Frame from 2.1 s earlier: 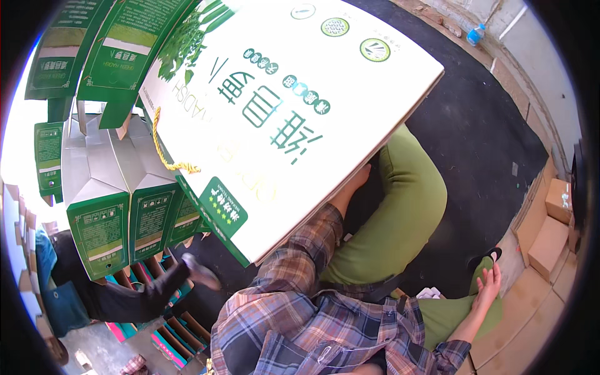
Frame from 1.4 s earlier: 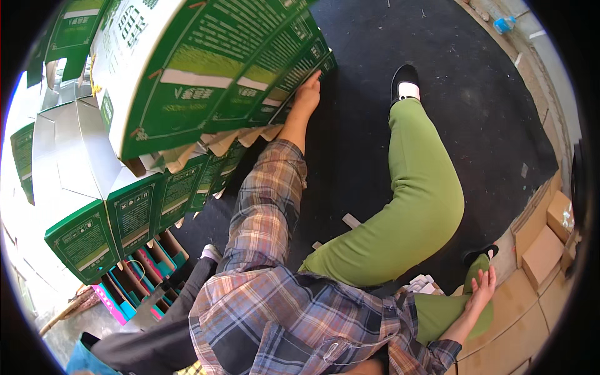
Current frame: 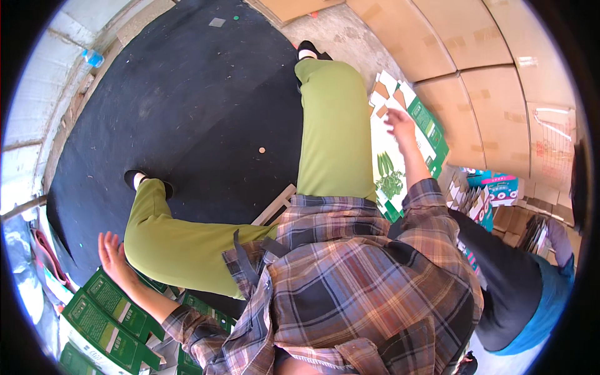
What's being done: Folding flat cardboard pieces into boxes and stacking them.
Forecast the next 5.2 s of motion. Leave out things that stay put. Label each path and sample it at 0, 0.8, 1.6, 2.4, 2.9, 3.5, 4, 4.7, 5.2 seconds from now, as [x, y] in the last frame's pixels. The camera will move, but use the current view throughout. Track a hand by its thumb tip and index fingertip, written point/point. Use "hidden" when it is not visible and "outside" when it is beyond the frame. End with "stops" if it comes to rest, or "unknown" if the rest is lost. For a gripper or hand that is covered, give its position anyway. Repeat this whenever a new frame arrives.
green and white printed carton: [405, 150] [397, 144] [426, 49] [155, 150] [183, 139] [165, 149] [179, 145] [165, 169] [164, 166]
left hand: [107, 239]/[104, 231] [173, 208]/[171, 191] [166, 183]/[164, 170] [107, 221]/[103, 206] [150, 194]/[145, 186] [128, 205]/[125, 199] [107, 215]/[80, 205] [143, 192]/[144, 174] [132, 236]/[108, 240]
right hand: [390, 113]/[388, 108] [368, 179]/[370, 155] [471, 73]/[473, 62] [274, 21]/[259, 8] [263, 38]/[260, 29] [263, 72]/[263, 57] [263, 97]/[264, 79] [250, 109]/[243, 76] [244, 108]/[235, 90]

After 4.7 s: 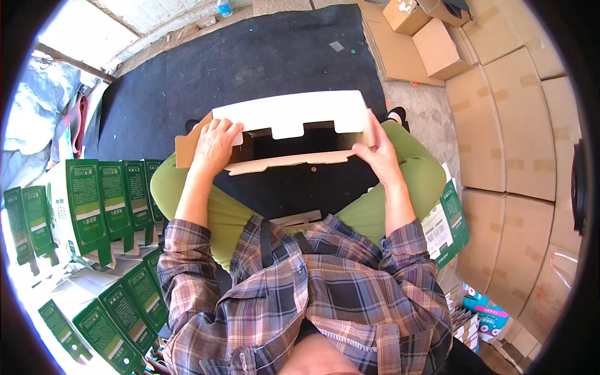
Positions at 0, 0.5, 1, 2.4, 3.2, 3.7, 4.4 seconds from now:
green and white printed carton: [286, 131] [284, 129] [287, 126] [296, 139] [289, 128] stops
left hand: [227, 136]/[240, 124] [206, 157]/[182, 142] [251, 141]/[243, 118] [202, 124]/[218, 124] [227, 133]/[223, 123] [243, 147]/[235, 124] [265, 162]/[264, 127]
right hand: [360, 139]/[366, 113] [357, 135]/[352, 119] [339, 146]/[343, 115] [374, 114]/[363, 118] [364, 126]/[360, 124] [363, 112]/[353, 115] [338, 155]/[339, 121]

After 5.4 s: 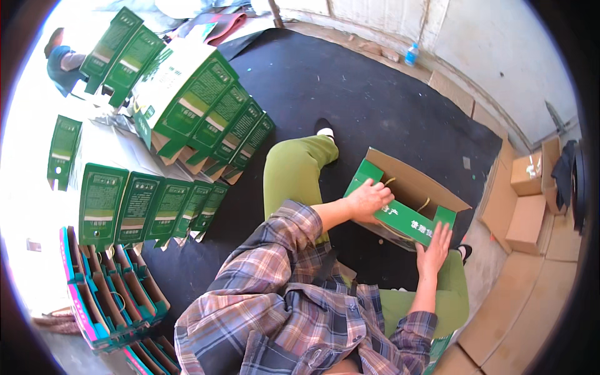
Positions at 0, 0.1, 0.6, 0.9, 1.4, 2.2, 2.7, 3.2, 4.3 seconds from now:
green and white printed carton: [405, 202] [404, 195] [368, 62] [180, 41] [163, 61] [159, 71] stops
green and white printed carton: [439, 349] [439, 349] [439, 349] [439, 349] [439, 349] [439, 349] [421, 354] [422, 354] [498, 286]
left hand: [373, 217]/[390, 192] [375, 215]/[388, 187] [308, 73]/[303, 63] [112, 56]/[122, 49] [122, 82]/[132, 83] [261, 83]/[264, 67] [344, 207]/[354, 201] [340, 208]/[351, 202] [357, 201]/[368, 184]
right hand: [419, 242]/[440, 218] [433, 233]/[455, 215] [471, 237]/[481, 226] [499, 264]/[509, 256] [452, 325]/[458, 322] [399, 354]/[403, 356] [371, 333]/[369, 332] [371, 338]/[368, 333] [482, 338]/[483, 322]

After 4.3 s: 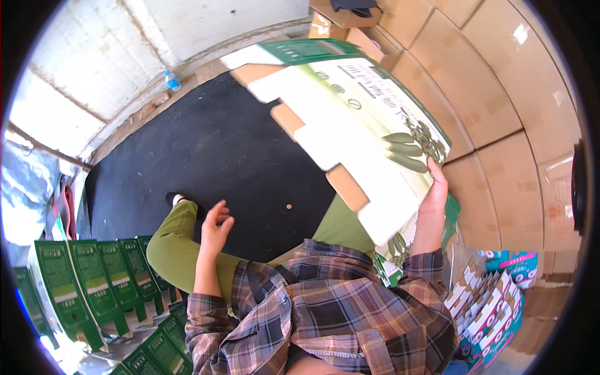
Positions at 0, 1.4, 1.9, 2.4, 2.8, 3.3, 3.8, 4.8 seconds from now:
green and white printed carton: [347, 131] [256, 178] [264, 180] [244, 177] [247, 178] [254, 184] [258, 189] [244, 181]
left hand: [230, 216]/[223, 198] [203, 221]/[198, 217] [216, 227]/[212, 224] [168, 221]/[168, 214] [169, 223]/[166, 216] [183, 200]/[167, 177] [208, 211]/[215, 195] [226, 227]/[207, 207]
right hand: [432, 155]/[417, 148] [287, 131]/[318, 98] [314, 132]/[331, 104] [333, 155]/[326, 122] [331, 152]/[330, 126] [331, 162]/[331, 135] [330, 161]/[333, 134] [307, 158]/[303, 155]

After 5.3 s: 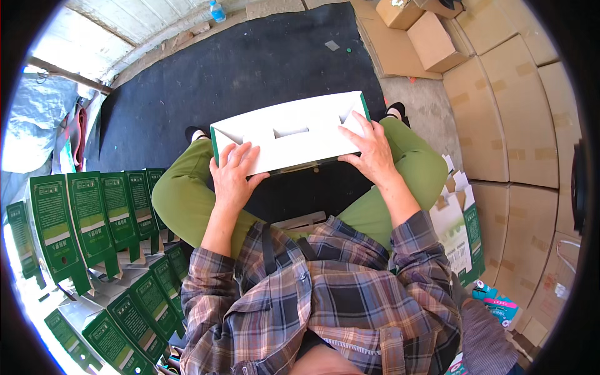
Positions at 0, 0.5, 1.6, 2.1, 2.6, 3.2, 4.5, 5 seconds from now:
green and white printed carton: [291, 134] [293, 148] [296, 134] [295, 135] [294, 136] [296, 133] [303, 124] [204, 73]
left hand: [264, 171]/[257, 147] [209, 142]/[201, 129] [222, 146]/[231, 148] [233, 152]/[224, 137] [247, 167]/[230, 132] [242, 147]/[232, 132] [278, 170]/[275, 139] [195, 135]/[175, 117]
right hand: [345, 157]/[342, 125] [374, 110]/[371, 106] [364, 131]/[359, 131] [368, 128]/[369, 129] [359, 143]/[363, 122] [357, 116]/[354, 116] [351, 149]/[346, 115] [382, 110]/[385, 92]

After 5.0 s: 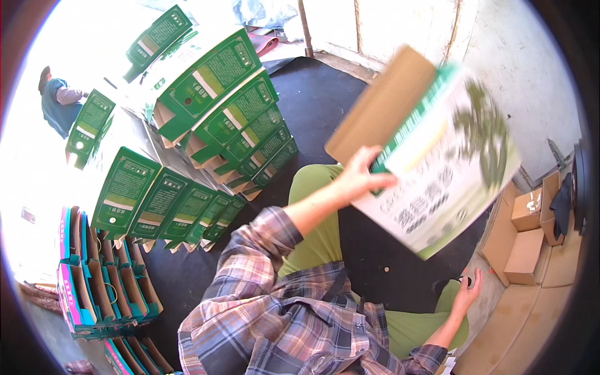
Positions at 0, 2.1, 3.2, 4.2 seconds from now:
green and white printed carton: [431, 155] [138, 187] stops
green and white printed carton: outside outside outside [506, 258]
left hand: [391, 179]/[384, 151] [185, 71]/[189, 53] [369, 237]/[375, 236] [384, 192]/[388, 185]
right hand: [467, 275]/[479, 266] [429, 359]/[433, 358] outside [518, 331]/[526, 323]

